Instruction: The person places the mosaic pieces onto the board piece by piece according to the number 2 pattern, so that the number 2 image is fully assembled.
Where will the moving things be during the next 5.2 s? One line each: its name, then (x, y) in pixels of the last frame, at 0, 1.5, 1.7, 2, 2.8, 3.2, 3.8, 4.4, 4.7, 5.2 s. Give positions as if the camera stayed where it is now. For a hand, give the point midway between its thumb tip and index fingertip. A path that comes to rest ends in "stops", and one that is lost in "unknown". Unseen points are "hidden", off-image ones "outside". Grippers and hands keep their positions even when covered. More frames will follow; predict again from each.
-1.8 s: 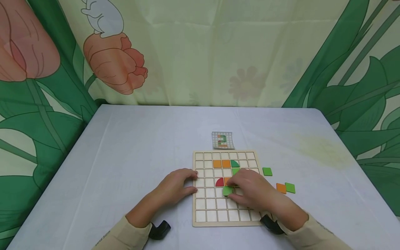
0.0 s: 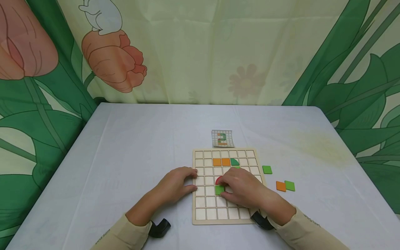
light green square tile: (290, 186) (290, 186) (290, 186) (290, 186) (290, 186) (289, 185) (284, 184) (279, 183) stops
orange square tile: (281, 186) (281, 186) (281, 186) (281, 186) (281, 186) (281, 186) (276, 185) (270, 183) stops
right hand: (222, 190) (258, 183) (265, 183) (271, 184) (290, 185) (294, 186) (288, 187) (282, 185) (282, 185) (282, 182)

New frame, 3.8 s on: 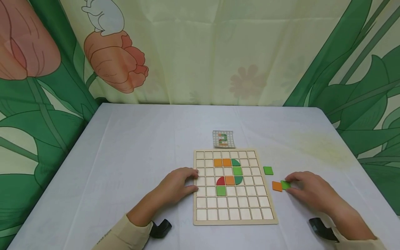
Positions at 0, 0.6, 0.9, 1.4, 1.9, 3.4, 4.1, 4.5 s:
light green square tile: (286, 185) (280, 184) (280, 183) (279, 181) (268, 182) (239, 186) (230, 193) (227, 197)
right hand: (289, 188) (283, 186) (283, 186) (283, 183) (272, 185) (242, 189) (235, 195) (232, 199)

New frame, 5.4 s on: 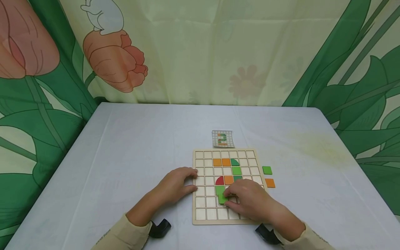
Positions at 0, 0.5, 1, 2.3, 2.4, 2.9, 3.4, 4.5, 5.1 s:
right hand: (226, 203) (225, 204) (225, 203) (233, 194) (236, 192) (251, 188) (263, 190) (274, 185) (275, 185)

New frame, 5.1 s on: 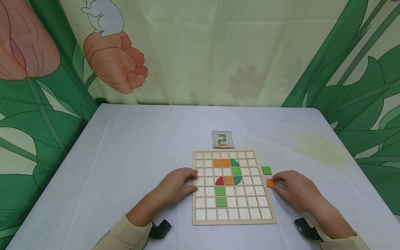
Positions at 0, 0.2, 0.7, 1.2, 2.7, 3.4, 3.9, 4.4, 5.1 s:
orange square tile: (271, 183) (270, 181) (265, 182) (255, 186) (234, 194) (231, 199) stops
right hand: (275, 185) (274, 184) (269, 184) (258, 188) (237, 196) (234, 200) (235, 202) stops

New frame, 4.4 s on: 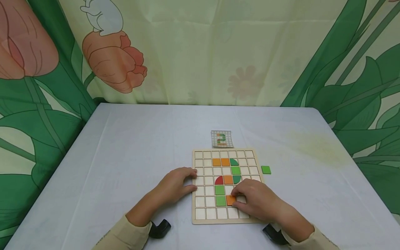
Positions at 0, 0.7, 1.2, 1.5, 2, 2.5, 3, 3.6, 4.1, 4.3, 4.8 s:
light green square tile: (266, 170) (266, 170) (266, 170) (266, 170) (266, 170) (266, 170) (266, 170) (266, 171) (263, 172) (259, 177) (249, 188)
right hand: (235, 201) (234, 202) (250, 183) (264, 173) (270, 171) (269, 172) (269, 173) (270, 173) (267, 174) (262, 179) (253, 190)

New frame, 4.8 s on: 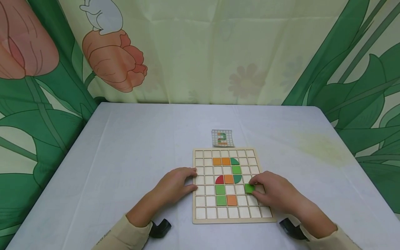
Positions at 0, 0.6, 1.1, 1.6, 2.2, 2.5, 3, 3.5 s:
light green square tile: (249, 188) (246, 195) (244, 197) stops
right hand: (254, 190) (250, 197) (248, 200) (246, 202) stops

